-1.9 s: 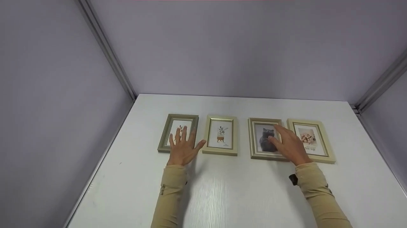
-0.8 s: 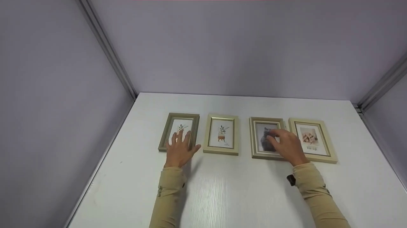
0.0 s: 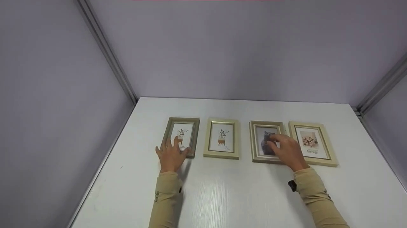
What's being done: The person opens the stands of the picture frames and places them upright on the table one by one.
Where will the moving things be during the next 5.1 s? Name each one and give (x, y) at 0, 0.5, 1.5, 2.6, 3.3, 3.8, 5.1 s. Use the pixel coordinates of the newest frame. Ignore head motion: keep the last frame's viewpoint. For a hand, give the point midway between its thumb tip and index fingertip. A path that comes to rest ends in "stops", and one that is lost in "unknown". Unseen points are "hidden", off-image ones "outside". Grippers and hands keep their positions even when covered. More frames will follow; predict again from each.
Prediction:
left hand: (182, 143) (180, 146) (175, 147) (177, 148) (176, 148) (176, 148) (170, 142)
right hand: (268, 141) (267, 141) (266, 143) (264, 144) (256, 145) (229, 152) (238, 147)

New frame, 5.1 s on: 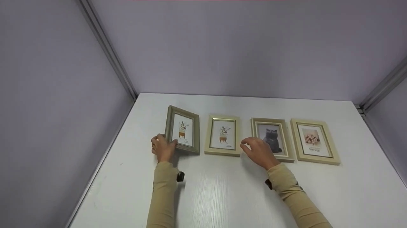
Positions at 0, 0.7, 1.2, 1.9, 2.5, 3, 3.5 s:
gray-green picture frame with plant print: (182, 130) (183, 133) (183, 130) (183, 124) (185, 122) (189, 123) (195, 125)
left hand: (170, 139) (166, 138) (166, 137) (167, 134) (170, 135) (171, 137) (179, 137)
right hand: (240, 145) (240, 143) (237, 134) (225, 125) (219, 118) (208, 109) (199, 100)

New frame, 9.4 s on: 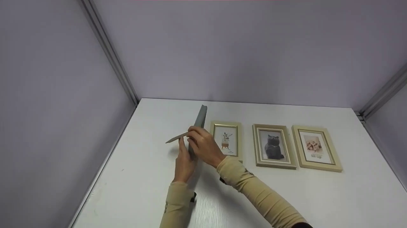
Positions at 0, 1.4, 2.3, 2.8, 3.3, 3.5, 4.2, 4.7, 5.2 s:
gray-green picture frame with plant print: (198, 129) (182, 134) stops
left hand: (187, 144) (176, 145) (176, 143) (178, 151) (179, 151) (178, 151) (174, 147) (170, 144) (168, 143)
right hand: (186, 137) (229, 124) (206, 133) (206, 129) (198, 134) (197, 134) (200, 133) (201, 135) (198, 146)

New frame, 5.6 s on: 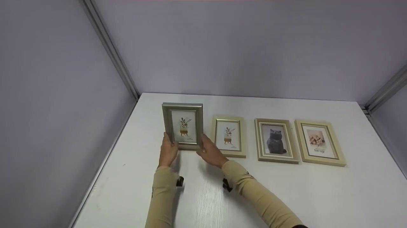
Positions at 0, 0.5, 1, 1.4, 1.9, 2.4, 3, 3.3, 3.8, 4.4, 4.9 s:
left hand: (169, 137) (177, 139) (196, 145) (208, 145) (215, 146) (216, 146) (215, 148) (216, 148) (217, 147) (211, 144) (214, 146)
right hand: (198, 141) (210, 135) (224, 135) (230, 137) (238, 136) (241, 139) (239, 148) (243, 154) (241, 152) (245, 156) (242, 156)

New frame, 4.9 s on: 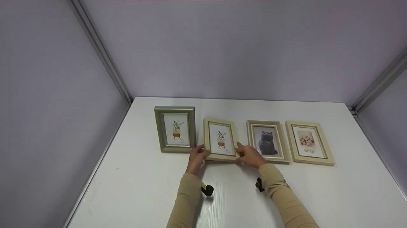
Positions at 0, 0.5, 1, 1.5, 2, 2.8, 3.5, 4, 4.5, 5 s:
cream picture frame with plant print: (221, 139) (223, 138) (222, 137) (221, 139) (222, 134) (225, 132) (231, 134) (231, 133) (231, 134) (234, 137)
left hand: (207, 148) (210, 145) (210, 143) (206, 142) (207, 140) (211, 142) (218, 145) (219, 143) (218, 144) (224, 151)
right hand: (235, 158) (239, 160) (232, 155) (232, 135) (231, 118) (228, 107) (232, 110) (235, 106) (235, 106) (237, 110)

